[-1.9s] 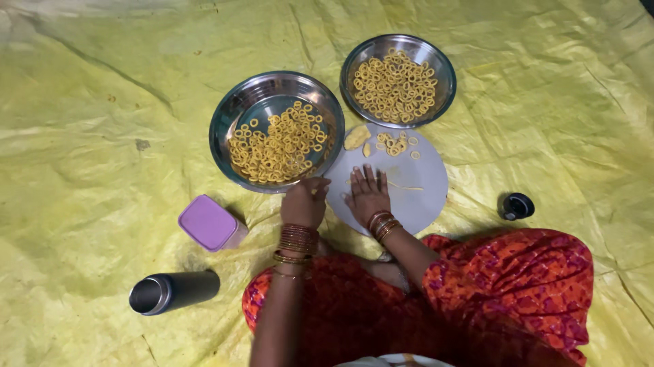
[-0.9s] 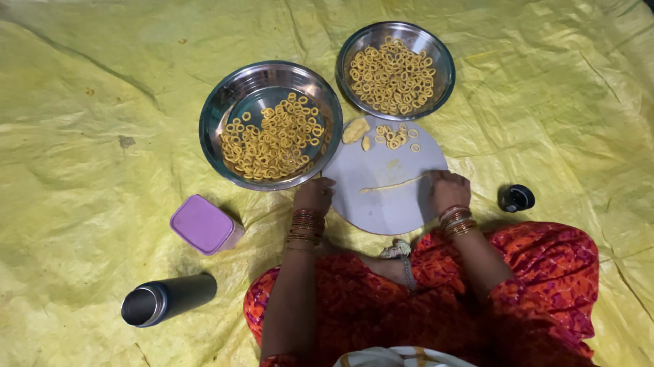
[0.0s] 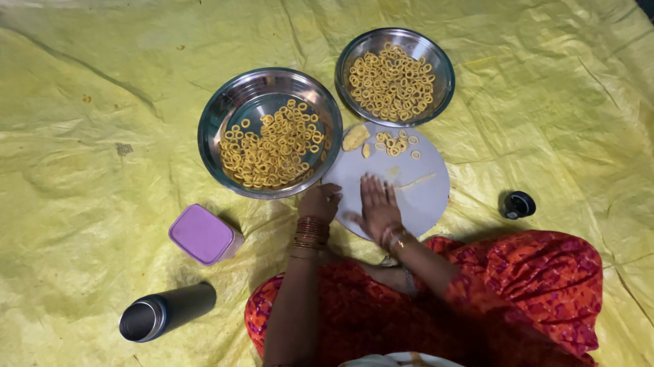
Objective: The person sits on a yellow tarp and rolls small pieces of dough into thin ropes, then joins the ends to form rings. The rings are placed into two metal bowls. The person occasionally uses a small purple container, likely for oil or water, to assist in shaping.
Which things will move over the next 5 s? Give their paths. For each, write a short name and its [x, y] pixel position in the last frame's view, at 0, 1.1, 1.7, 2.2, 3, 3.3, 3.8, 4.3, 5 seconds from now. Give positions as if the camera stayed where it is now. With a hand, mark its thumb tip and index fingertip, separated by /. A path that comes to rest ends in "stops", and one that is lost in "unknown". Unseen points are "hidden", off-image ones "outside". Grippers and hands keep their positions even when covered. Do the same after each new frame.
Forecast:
long thin dough rope: [403, 187] [403, 190] [404, 185] [401, 187] [445, 168] [430, 170] [415, 167] [414, 169] [408, 179]
right hand: [345, 211]/[365, 177] [345, 209]/[359, 179] [345, 197]/[355, 170] [355, 195]/[346, 184] [466, 151]/[467, 145] [403, 184]/[396, 178] [375, 211]/[380, 178] [367, 201]/[381, 171] [368, 216]/[385, 183]

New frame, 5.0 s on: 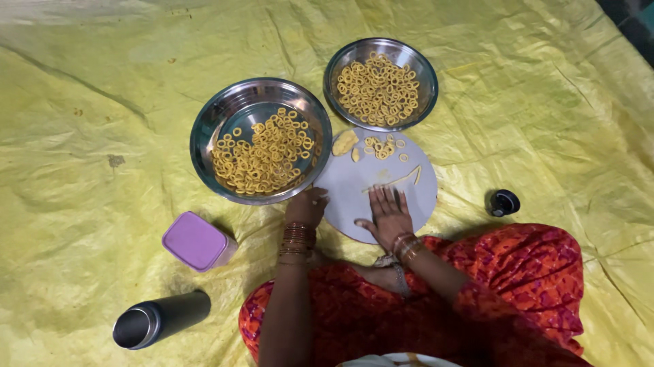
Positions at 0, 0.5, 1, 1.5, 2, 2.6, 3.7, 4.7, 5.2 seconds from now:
long thin dough rope: [392, 181] [398, 182] [393, 182] [403, 177] [412, 198] [411, 184] [407, 176] [417, 176] [416, 179]
left hand: [328, 200]/[324, 193] [328, 201]/[325, 195] [331, 202]/[328, 195] [331, 204]/[328, 198] [337, 207]/[332, 195] [372, 204]/[372, 200] [381, 198]/[379, 186] [379, 191]/[383, 172] [377, 201]/[371, 185]
right hand: [355, 219]/[371, 187] [354, 217]/[361, 187] [350, 211]/[360, 182] [353, 204]/[365, 174] [389, 226]/[389, 212] [396, 210]/[399, 184] [396, 201]/[394, 195] [401, 198]/[392, 197] [397, 200]/[391, 190]

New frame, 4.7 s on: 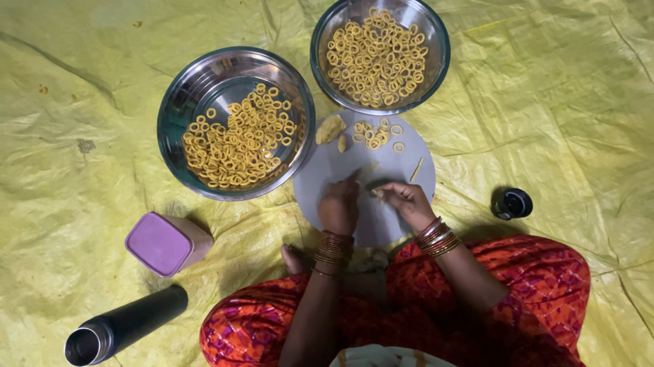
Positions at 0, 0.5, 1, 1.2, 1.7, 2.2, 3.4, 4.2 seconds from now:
long thin dough rope: [376, 198] [375, 201] [375, 201] [375, 201] [370, 203] [352, 216] hidden [343, 194]
small dough ring: hidden [374, 193] [383, 161] stops
left hand: [355, 189]/[360, 169] [359, 194]/[355, 175] [357, 195]/[353, 188] [351, 208]/[352, 205] [324, 180]/[325, 169] [312, 172]/[305, 163] [312, 170]/[306, 160] [317, 173]/[314, 164]
right hand: [385, 193]/[376, 191] [378, 198]/[374, 185] [400, 172]/[395, 153] [401, 180]/[397, 151] [351, 237]/[350, 201] [339, 242]/[344, 202] [334, 221]/[347, 181] [335, 202]/[358, 164]

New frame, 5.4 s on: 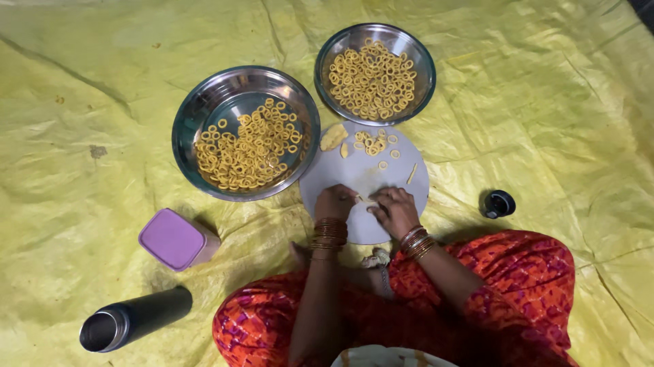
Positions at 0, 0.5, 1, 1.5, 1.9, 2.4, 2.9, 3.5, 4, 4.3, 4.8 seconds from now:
long thin dough rope: [363, 200] [369, 199] [379, 207] [380, 214] [375, 216] [369, 218] [369, 218] [368, 205] [366, 192] [365, 193] [368, 198]
small dough ring: hidden hidden hidden hidden [353, 192] [366, 196] [362, 158] stops
left hand: [354, 199]/[352, 194] [359, 196]/[363, 183] [368, 193]/[376, 182] [362, 194]/[370, 176] [355, 194]/[345, 178] [359, 200]/[356, 184] [351, 207]/[349, 206] [349, 205]/[349, 203] [353, 198]/[354, 189] [358, 198]/[358, 183] [363, 193]/[364, 186]
right hand: [371, 210]/[373, 200] [376, 203]/[369, 200] [378, 199]/[371, 199] [378, 201]/[371, 199] [372, 208]/[370, 200] [377, 197]/[369, 194] [382, 196]/[372, 179] [374, 211]/[371, 204] [378, 196]/[370, 192] [374, 197]/[367, 196] [376, 199]/[368, 197]

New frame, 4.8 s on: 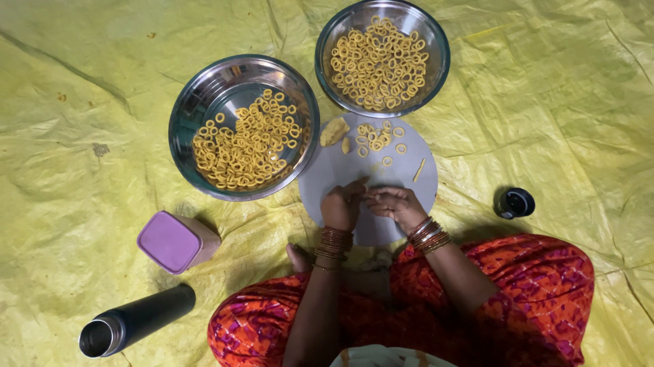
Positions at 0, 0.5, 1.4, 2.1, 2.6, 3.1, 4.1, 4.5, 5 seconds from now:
small dough ring: hidden hidden hidden [359, 190] [360, 191] [367, 192] [416, 135] stops
left hand: [362, 190]/[364, 183] [359, 193]/[366, 177] [358, 197]/[358, 182] [357, 192]/[355, 177] [359, 194]/[354, 177] [360, 197]/[359, 179] [363, 199]/[359, 195] [363, 196]/[362, 189] [346, 193]/[344, 189]

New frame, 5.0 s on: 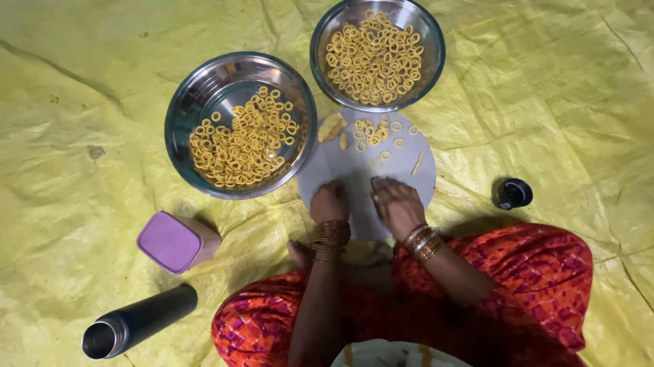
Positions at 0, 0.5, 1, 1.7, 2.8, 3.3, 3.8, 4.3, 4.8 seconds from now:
left hand: [344, 191]/[342, 187] [339, 182]/[337, 178] [331, 202]/[327, 194] [324, 192]/[323, 192] [352, 209]/[355, 196] [352, 212]/[354, 199] [353, 213]/[355, 201] [357, 209]/[358, 205] [362, 207]/[366, 198]
right hand: [376, 197]/[375, 182] [354, 223]/[367, 187] [349, 226]/[371, 194] [347, 208]/[373, 175] [376, 211]/[375, 204] [379, 208]/[377, 199] [378, 203]/[380, 194] [372, 212]/[371, 207] [370, 215]/[367, 209]

